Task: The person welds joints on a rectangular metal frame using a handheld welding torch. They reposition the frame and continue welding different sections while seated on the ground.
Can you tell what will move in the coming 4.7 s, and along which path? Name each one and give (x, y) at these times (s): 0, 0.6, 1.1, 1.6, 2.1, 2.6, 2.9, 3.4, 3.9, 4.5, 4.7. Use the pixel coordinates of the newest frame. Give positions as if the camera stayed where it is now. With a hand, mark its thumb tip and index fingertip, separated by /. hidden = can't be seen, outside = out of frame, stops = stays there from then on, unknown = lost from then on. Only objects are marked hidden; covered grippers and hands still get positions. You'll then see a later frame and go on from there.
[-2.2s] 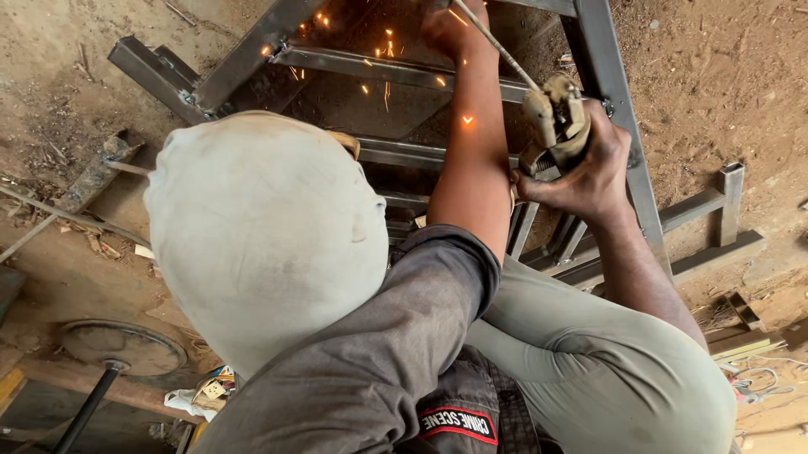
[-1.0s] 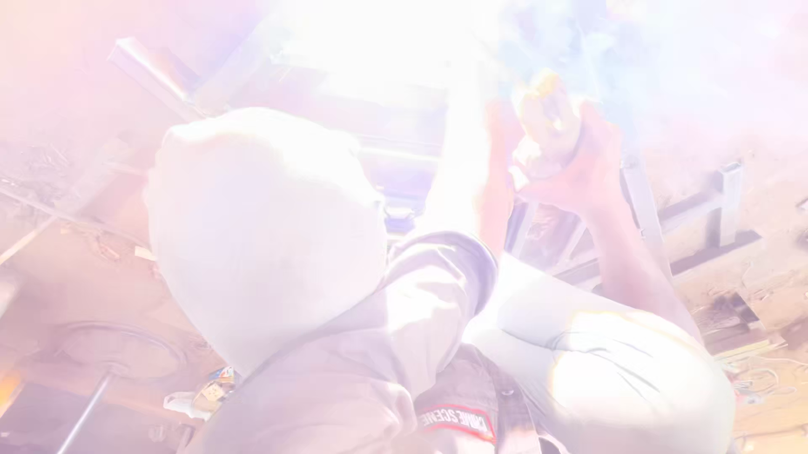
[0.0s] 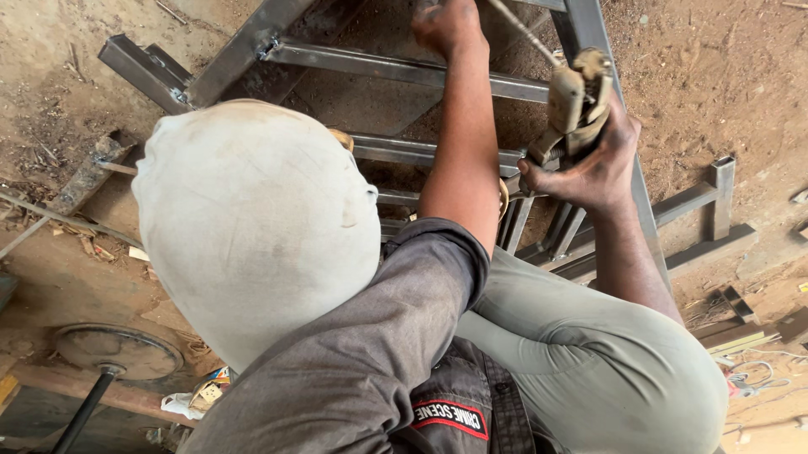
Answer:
welding electrode holder with rod: (576, 103) (605, 97) (625, 113) (605, 112) (607, 118) (527, 182) (572, 220) (602, 301) (593, 289) (590, 277) (589, 278)
left hand: outside outside (414, 27)/(403, 9) outside outside (476, 101)/(464, 105) (481, 118)/(472, 117) (477, 135)/(481, 127) (475, 142)/(478, 135) stops
right hand: (525, 154)/(564, 87) (540, 152)/(591, 90) (551, 169)/(621, 107) (539, 165)/(618, 95) (541, 171)/(601, 111) (495, 219)/(531, 170) (525, 245)/(573, 210) (550, 309)/(599, 293) (543, 297)/(588, 295) (542, 287)/(591, 280) (543, 287)/(592, 283)

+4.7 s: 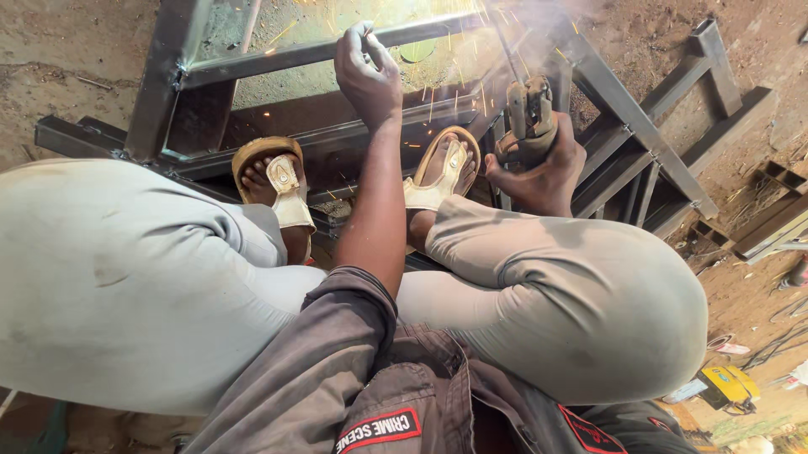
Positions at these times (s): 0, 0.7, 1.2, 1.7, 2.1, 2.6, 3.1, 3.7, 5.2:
welding electrode holder with rod: (529, 121) outside outside outside outside outside (346, 102) (464, 359) (400, 342)
left hand: (367, 34)/(367, 27) outside outside/(214, 2) (195, 39)/(133, 48) (229, 53)/(154, 72) (204, 45)/(168, 60) (227, 149)/(230, 144) outside outside
right hand: (488, 155)/(534, 125) (486, 47)/outside outside (153, 50)/outside (133, 25)/outside (151, 27)/outside (299, 173)/(352, 94) (406, 433)/(463, 362) (329, 365)/(384, 363)

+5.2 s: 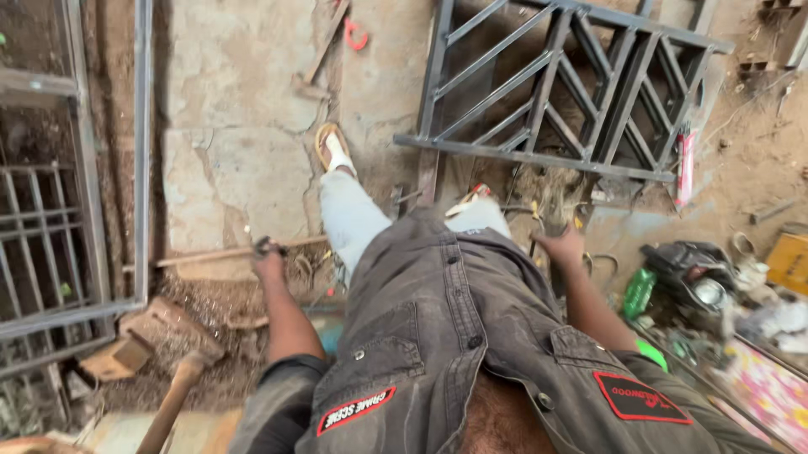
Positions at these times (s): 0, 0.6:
welding electrode holder with rod: (555, 208) (477, 150)
left hand: (275, 234)/(267, 226) (268, 88)/(262, 78)
right hand: (526, 231)/(552, 224) (453, 154)/(462, 163)

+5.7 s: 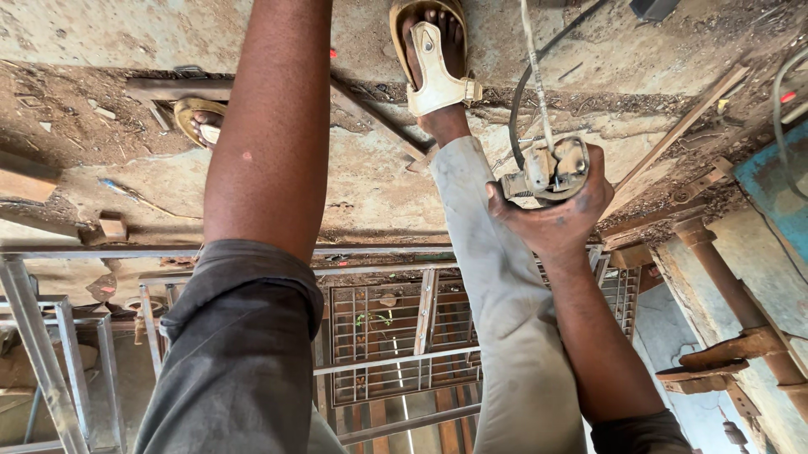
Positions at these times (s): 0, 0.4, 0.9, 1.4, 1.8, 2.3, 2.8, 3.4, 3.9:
welding electrode holder with rod: (552, 170) (554, 176) (554, 180) (553, 171) (558, 177) (621, 166) (655, 152) (668, 167) (549, 136)
right hand: (491, 188)/(583, 143) (494, 195)/(590, 156) (494, 200)/(586, 155) (495, 194)/(593, 145) (499, 194)/(594, 144) (546, 193)/(599, 156) (609, 176)/(613, 153) (601, 163)/(645, 139) (488, 156)/(552, 132)

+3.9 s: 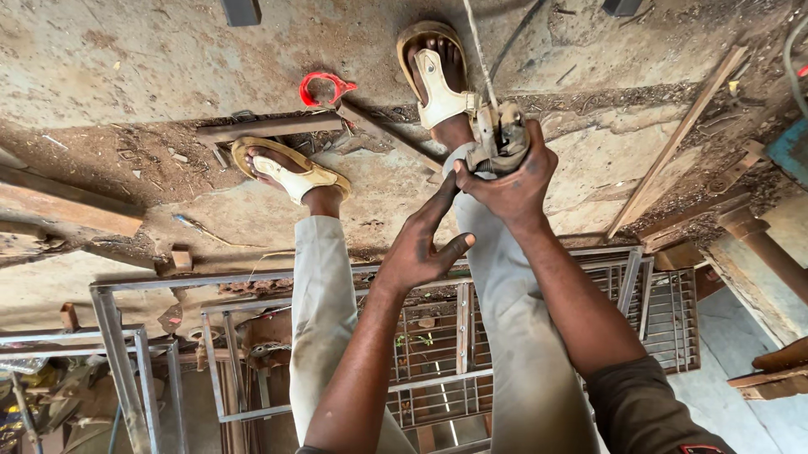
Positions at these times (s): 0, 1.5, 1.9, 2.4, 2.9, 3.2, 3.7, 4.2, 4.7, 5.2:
right hand: (452, 163)/(500, 135) (456, 167)/(517, 121) (456, 167)/(520, 120) (456, 164)/(508, 128) (456, 167)/(507, 134) (452, 165)/(502, 140) (452, 164)/(504, 133) (457, 164)/(517, 121) (455, 163)/(506, 122) (459, 165)/(531, 117)

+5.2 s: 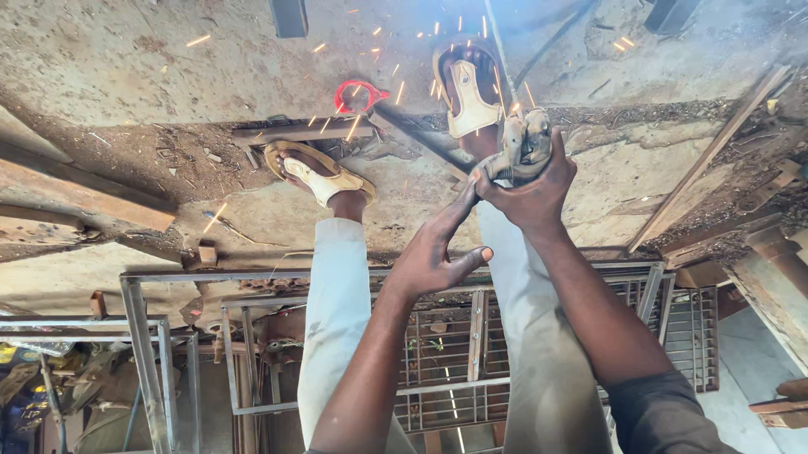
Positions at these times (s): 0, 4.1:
welding electrode holder with rod: (523, 146) (615, 98)
right hand: (479, 178)/(555, 133) (524, 113)/(616, 83)

